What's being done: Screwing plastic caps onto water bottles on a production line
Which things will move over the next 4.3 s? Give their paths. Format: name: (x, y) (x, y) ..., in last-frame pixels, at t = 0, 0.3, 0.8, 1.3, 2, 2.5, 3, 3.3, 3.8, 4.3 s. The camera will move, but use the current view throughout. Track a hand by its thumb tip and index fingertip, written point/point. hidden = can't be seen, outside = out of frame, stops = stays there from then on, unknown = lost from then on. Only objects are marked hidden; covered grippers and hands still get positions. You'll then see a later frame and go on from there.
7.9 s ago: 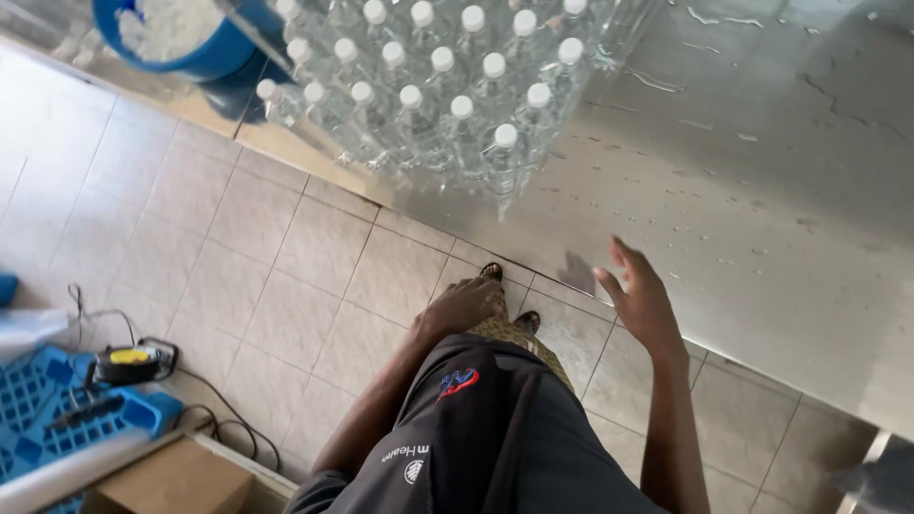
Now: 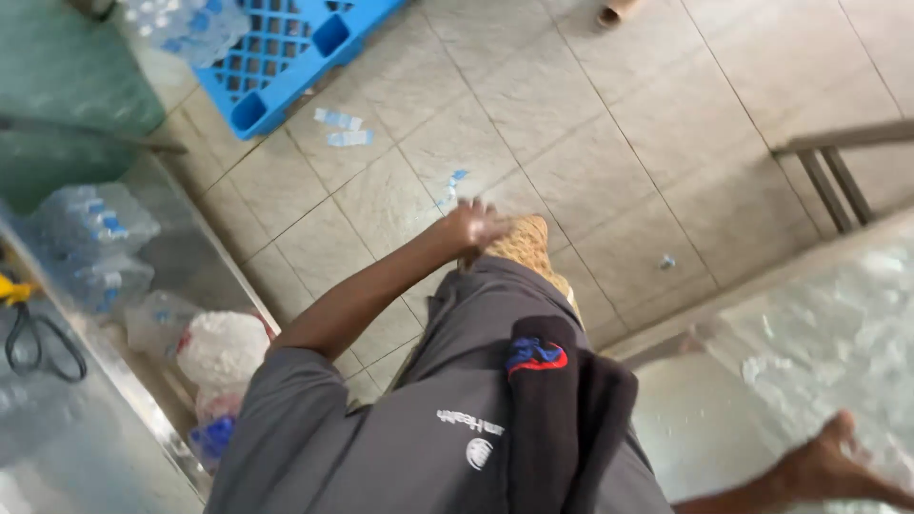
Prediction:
clear water bottle with white cap: hidden (799, 411) (825, 484) (735, 425) (700, 451) (663, 420) (644, 423) (623, 491) outside outside
left hand: (483, 249)/(513, 217) (690, 317)/(770, 290) (719, 402)/(717, 438) (684, 378)/(679, 395) (665, 391)/(643, 395) (635, 347)/(604, 356) (596, 393)/(627, 432) (586, 438)/(616, 494) (650, 373)/(681, 387) (692, 316)/(718, 307)
right hand: (846, 414)/outside (776, 395)/(887, 503) (778, 479)/outside outside outside outside (595, 460)/(556, 458) outside/(559, 507) outside outside

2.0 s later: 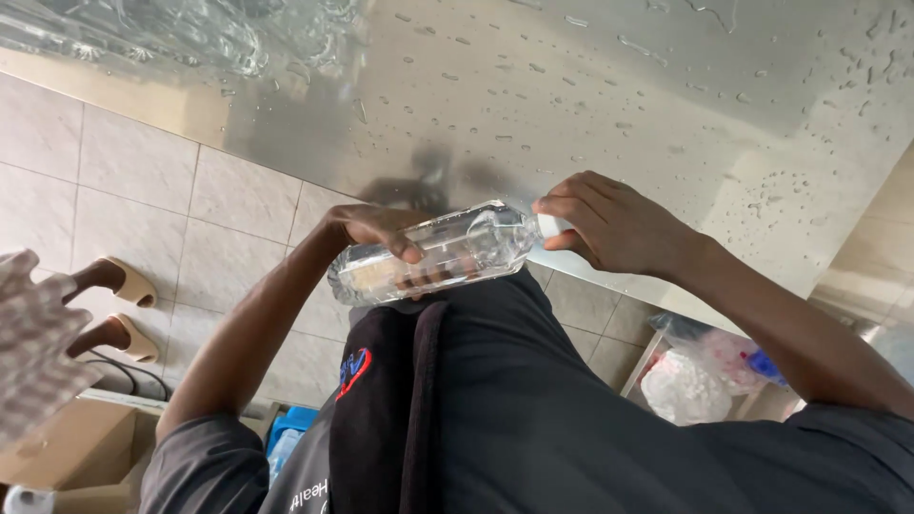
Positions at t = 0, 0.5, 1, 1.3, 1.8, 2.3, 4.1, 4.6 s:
clear water bottle with white cap: (440, 254) (444, 261) (472, 211) (549, 185) (753, 104) (748, 99) stops
left hand: (420, 270)/(448, 226) (413, 266)/(446, 249) (478, 255)/(497, 186) (529, 218)/(563, 157) (433, 191)/(425, 150) (357, 212)/(334, 192) (412, 261)/(446, 215) (405, 282)/(443, 227)
right hand: (544, 246)/(542, 209) (553, 282)/(558, 222) (542, 201)/(564, 238) (627, 190)/(615, 191) (823, 101)/(836, 90) outside unknown

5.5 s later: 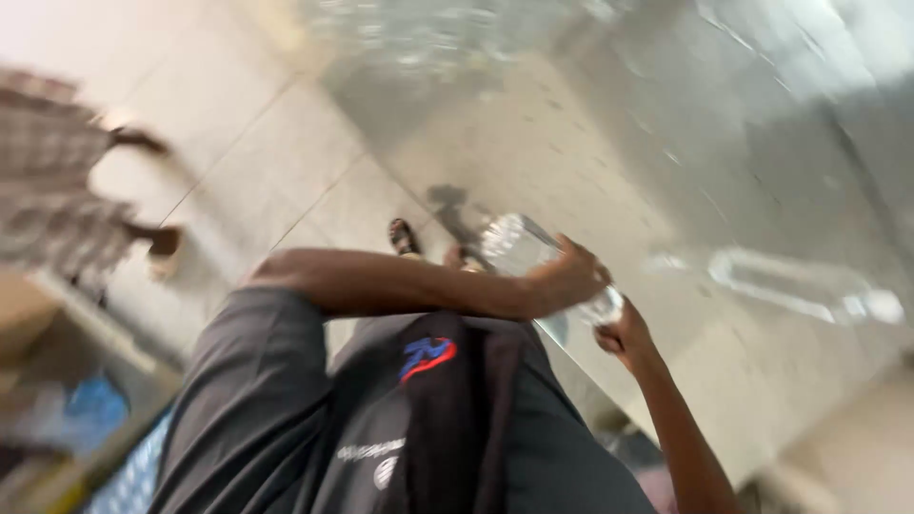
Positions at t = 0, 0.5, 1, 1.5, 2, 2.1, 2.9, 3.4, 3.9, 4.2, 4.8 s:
clear water bottle with white cap: (550, 268) (669, 286) (751, 315) stops
clear water bottle with white cap: hidden hidden hidden (489, 7) (479, 94) (495, 124) (525, 217) (461, 215) (472, 225) (492, 247) (685, 332)
left hand: (566, 293)/(599, 274) (628, 295)/(688, 250) (489, 208)/(492, 165) (431, 182)/(434, 140) (441, 166)/(461, 58) (441, 187)/(498, 95) (476, 235)/(536, 199) (437, 212)/(487, 229) (474, 270)/(507, 233) (524, 260)/(546, 266) (563, 272)/(612, 252)
right hand: (619, 292)/(608, 312) (716, 299)/(728, 294) (797, 327)/(834, 331) (475, 19)/outside (462, 93)/(575, 48) (461, 124)/(599, 78) (594, 256)/(604, 257) (535, 283)/(558, 254) (562, 276)/(548, 297) (542, 303)/(520, 311) (726, 349)/(723, 364)

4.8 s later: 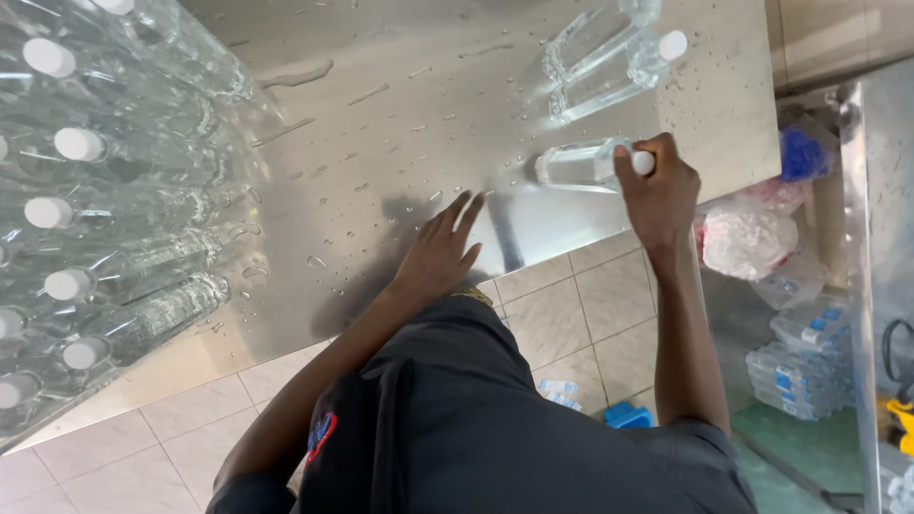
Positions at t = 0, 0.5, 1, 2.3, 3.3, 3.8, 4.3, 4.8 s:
clear water bottle with white cap: (590, 166) (626, 130) (626, 137) stops
clear water bottle with white cap: (190, 53) (190, 53) (190, 53) (354, 333) (482, 272) (590, 218) (630, 192) (630, 192)
left hand: (476, 245)/(480, 195) (381, 274)/(365, 244) (338, 310)/(309, 282) (351, 401)/(360, 319) (479, 280)/(504, 250) (519, 265)/(524, 203) (343, 321)/(320, 286) (314, 383)/(284, 356)
right hand: (622, 148)/(636, 154) (653, 95)/(690, 101) (218, 107)/outside (382, 300)/(414, 277) (550, 267)/(555, 285) (619, 210)/(629, 201) (659, 177)/(698, 149) (154, 199)/(41, 143)

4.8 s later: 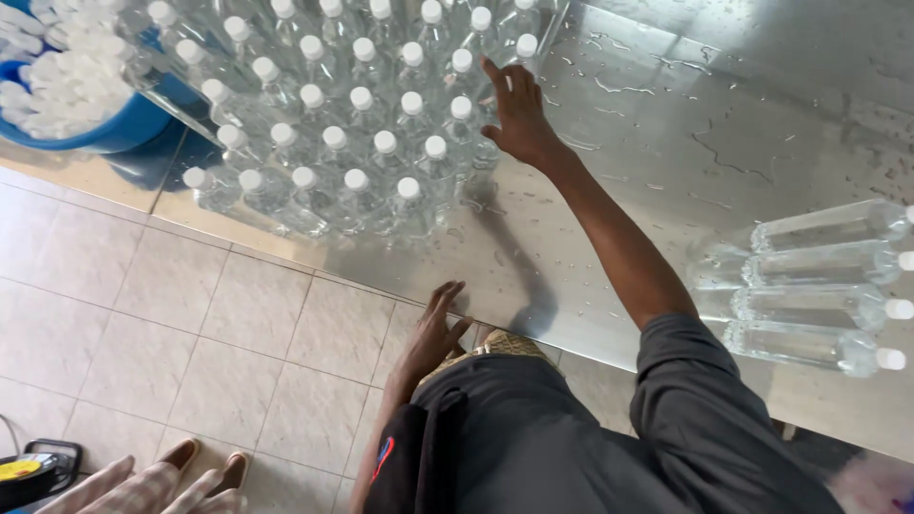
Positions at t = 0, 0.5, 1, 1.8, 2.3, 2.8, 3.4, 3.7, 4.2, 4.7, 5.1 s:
clear water bottle with white cap: (486, 126) (523, 213) (544, 260) (540, 252) (540, 261) (528, 290) (546, 291) (506, 328) (511, 318) (553, 299) (664, 217)
left hand: (469, 320)/(463, 286) (506, 284)/(488, 212) (567, 248)/(564, 236) (567, 237)/(563, 224) (563, 254)/(571, 232) (538, 307)/(575, 276) (555, 308)/(591, 275) (494, 329)/(548, 315) (510, 341)/(562, 321) (580, 323)/(578, 268) (642, 255)/(666, 180)
right hand: (483, 133)/(488, 64) (510, 229)/(542, 142) (604, 208)/(644, 169) (593, 189)/(590, 165) (610, 172)/(587, 155) (616, 243)/(608, 234) (641, 245)/(656, 259) (614, 353)/(628, 317) (618, 319)/(629, 286) (617, 270)/(624, 306) (721, 187)/(725, 196)

